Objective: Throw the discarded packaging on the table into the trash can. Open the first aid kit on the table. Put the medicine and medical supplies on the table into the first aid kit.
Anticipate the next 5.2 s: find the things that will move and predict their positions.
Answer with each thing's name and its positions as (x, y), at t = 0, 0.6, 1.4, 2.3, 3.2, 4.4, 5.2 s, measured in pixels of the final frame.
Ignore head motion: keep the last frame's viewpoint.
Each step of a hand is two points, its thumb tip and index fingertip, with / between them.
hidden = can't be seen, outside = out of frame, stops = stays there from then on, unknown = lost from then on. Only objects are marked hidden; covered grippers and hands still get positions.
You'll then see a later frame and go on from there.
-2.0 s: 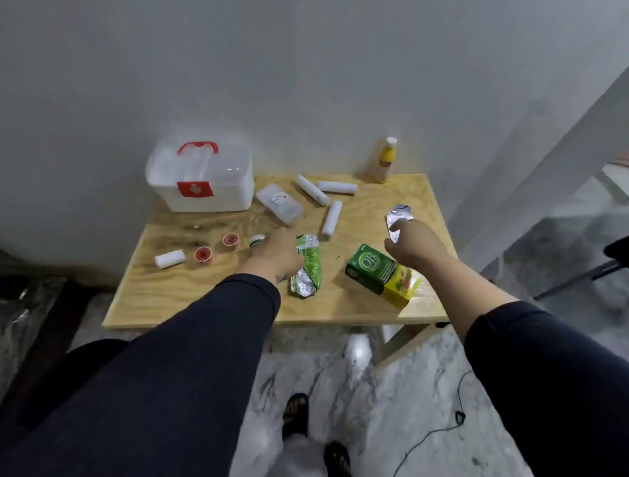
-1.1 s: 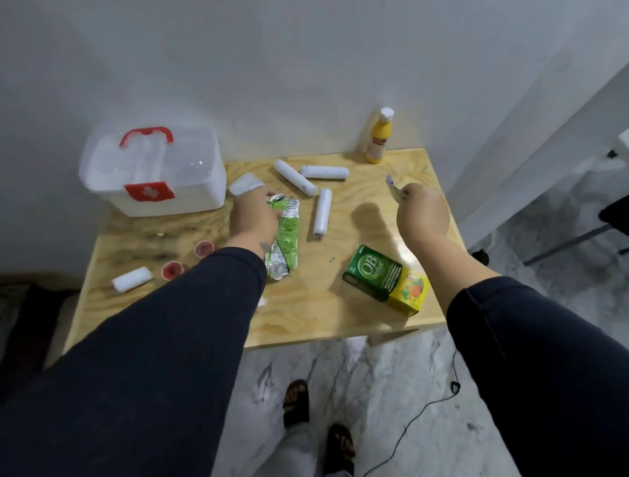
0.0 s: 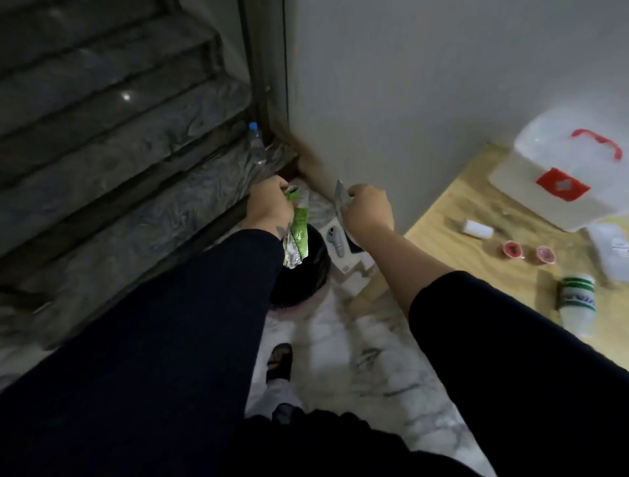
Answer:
green and silver foil wrapper: (296, 228) (256, 251) hidden hidden hidden hidden hidden
silver blister pack: (341, 200) (274, 254) hidden hidden hidden hidden hidden
white first aid kit with clear lid: (575, 167) (575, 167) (575, 167) (575, 165) (581, 164) (601, 156) (595, 152)
left hand: (292, 198)/(289, 188) (258, 220)/(258, 208) (461, 152)/(487, 132) (532, 155)/(589, 130) (562, 130)/(607, 121) outside outside
right hand: (352, 203)/(350, 214) (286, 230)/(288, 220) (511, 171)/(519, 151) (566, 206)/(584, 173) (606, 180)/(623, 155) (589, 206)/outside outside

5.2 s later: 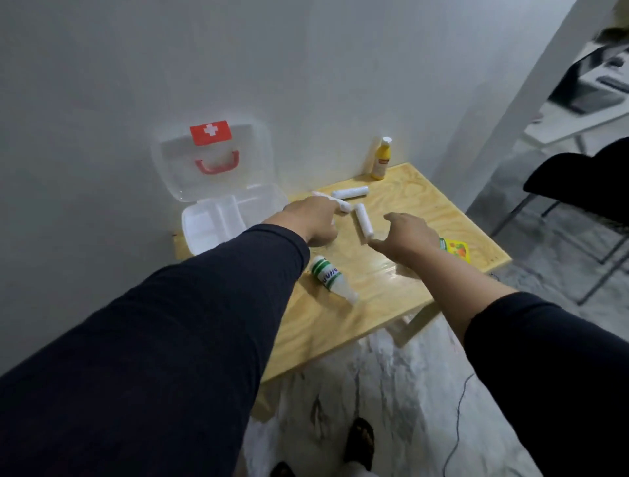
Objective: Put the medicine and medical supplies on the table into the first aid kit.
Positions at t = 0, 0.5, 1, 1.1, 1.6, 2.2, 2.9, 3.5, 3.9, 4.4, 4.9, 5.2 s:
green and yellow medicine box: (453, 250) (433, 251) (412, 212) (395, 197) (285, 192) (248, 214) (258, 226) stops
clear plastic case with label: (313, 218) (313, 218) (313, 218) (313, 218) (313, 218) (313, 218) (313, 218) (307, 193) (283, 182) (251, 211) stops
left hand: (331, 224)/(346, 205) (384, 245)/(382, 232) (377, 226)/(373, 215) (359, 220)/(357, 204) (254, 232)/(221, 211) (236, 238)/(207, 221) (236, 241)/(211, 226) (236, 242)/(208, 224) stops
right hand: (369, 237)/(386, 217) (446, 263)/(448, 230) (427, 222)/(423, 200) (407, 207)/(405, 184) (292, 191)/(288, 174) (252, 220)/(246, 206) (298, 191)/(291, 186) (316, 205)/(317, 190) (296, 189)/(288, 172) (273, 207)/(254, 204) (277, 197)/(266, 194) (321, 250)/(324, 239)

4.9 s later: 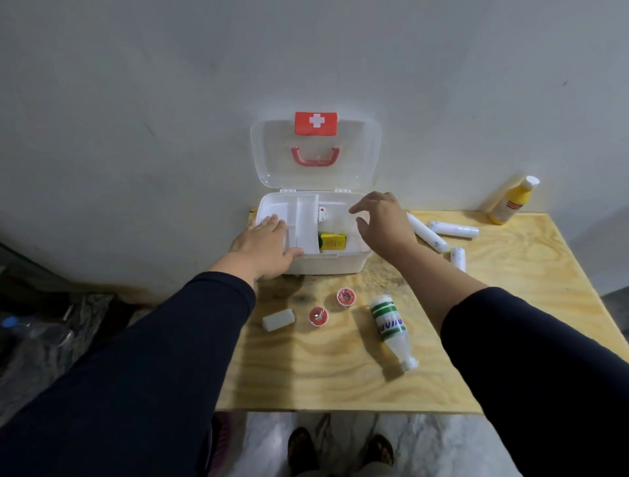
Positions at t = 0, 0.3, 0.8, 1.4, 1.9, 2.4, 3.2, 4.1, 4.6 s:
white bottle with green label: (392, 331) (392, 331) (380, 322) (382, 217) (337, 243) (336, 237) stops
yellow bottle with white cap: (512, 201) (512, 201) (512, 201) (512, 201) (512, 201) (512, 201) (513, 199) (482, 176) (377, 171)
left hand: (300, 246)/(281, 215) (299, 246)/(279, 217) (300, 246)/(281, 217) (301, 247)/(282, 219) (301, 246)/(282, 215) (311, 240)/(289, 212) (482, 209)/(470, 199) (467, 196)/(448, 186) (354, 199)/(336, 188)
right hand: (364, 214)/(353, 205) (391, 291)/(400, 279) (373, 326)/(387, 308) (383, 222)/(392, 200) (343, 238)/(334, 217) (336, 232)/(342, 204) (533, 195)/(546, 180) (491, 168)/(495, 157) (382, 161)/(383, 150)

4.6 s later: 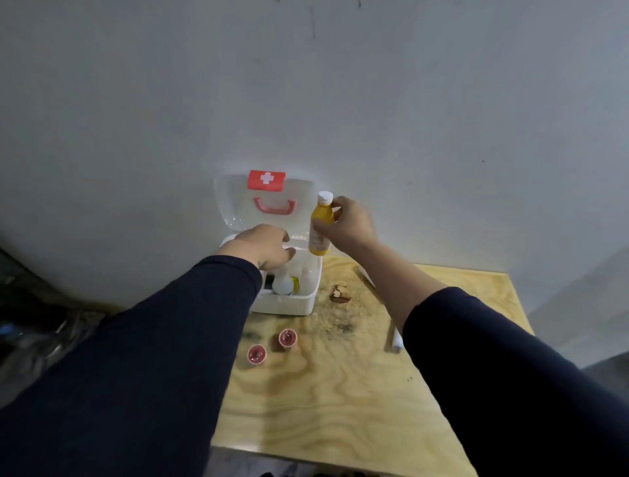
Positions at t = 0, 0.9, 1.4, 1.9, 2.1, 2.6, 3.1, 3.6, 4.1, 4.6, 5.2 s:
yellow bottle with white cap: (321, 223) (302, 272) stops
pair of long white bandage rolls: (393, 283) (393, 283) (393, 283) (378, 276) (376, 275) (356, 229) (293, 209) (296, 234) (300, 267) hidden hidden
left hand: (294, 248)/(286, 235) (263, 260)/(263, 253) (355, 257)/(358, 252) (365, 276)/(366, 275) (366, 276)/(367, 276) (346, 237)/(347, 236) (260, 255)/(260, 241) (268, 285)/(258, 284) stops
right hand: (316, 217)/(323, 207) (318, 262)/(312, 245) (396, 265)/(386, 253) (383, 283)/(390, 274) (387, 278)/(388, 272) (362, 239)/(366, 225) (290, 227)/(303, 206) (285, 246)/(311, 228) (293, 279)/(316, 268) (299, 276)/(291, 233) (293, 294)/(291, 283)

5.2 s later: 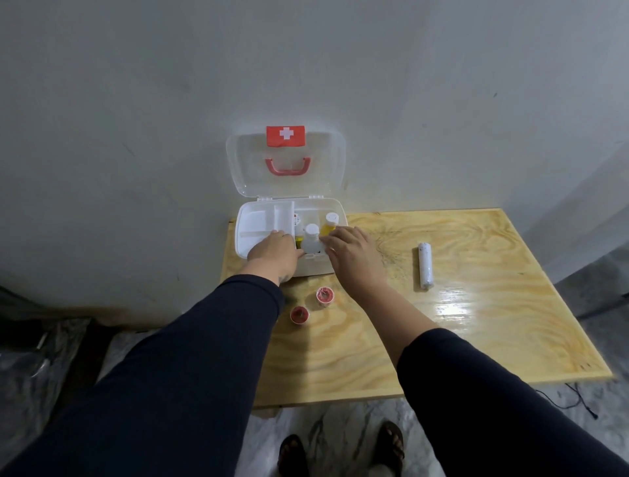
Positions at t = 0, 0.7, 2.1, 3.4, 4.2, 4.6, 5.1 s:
long white bandage roll: (426, 265) (424, 252) (241, 313) (268, 206) (273, 231) stops
short white gauze roll: (273, 318) (273, 318) (259, 324) (256, 247) stops
left hand: (301, 245)/(287, 246) (298, 245)/(290, 223) (233, 253)/(229, 231) (245, 245)/(237, 235) (259, 253)/(262, 225) (258, 268)/(258, 233) (261, 261)/(255, 228)
right hand: (329, 250)/(325, 240) (422, 256)/(417, 252) (264, 306)/(252, 300) (270, 219)/(282, 200) (297, 254)/(294, 255) (291, 327)/(300, 300) (293, 303)/(301, 291)

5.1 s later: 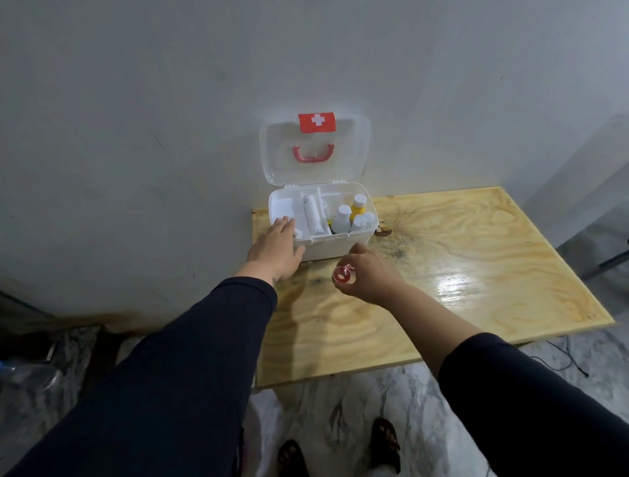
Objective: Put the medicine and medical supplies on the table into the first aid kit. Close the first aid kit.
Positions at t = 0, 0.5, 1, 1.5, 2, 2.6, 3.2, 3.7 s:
white first aid kit with clear lid: (318, 187) (318, 187) (318, 187) (318, 187) (320, 184) (324, 202) (325, 216) (319, 204)
pair of small red-topped cups: (344, 273) (307, 201) (283, 203) (282, 202) (288, 197) hidden hidden hidden
left hand: (301, 242)/(290, 213) (303, 232)/(269, 207) (300, 228)/(271, 207) (299, 230)/(271, 209) (290, 132)/(267, 109) (299, 149)/(286, 136) (318, 218)/(303, 189) (315, 217)/(301, 176)
right hand: (335, 279)/(338, 268) (302, 207)/(303, 196) (279, 209)/(279, 200) (277, 205)/(278, 191) (340, 138)/(336, 106) (347, 159)/(344, 149) (347, 235)/(346, 222) (335, 218)/(340, 182)

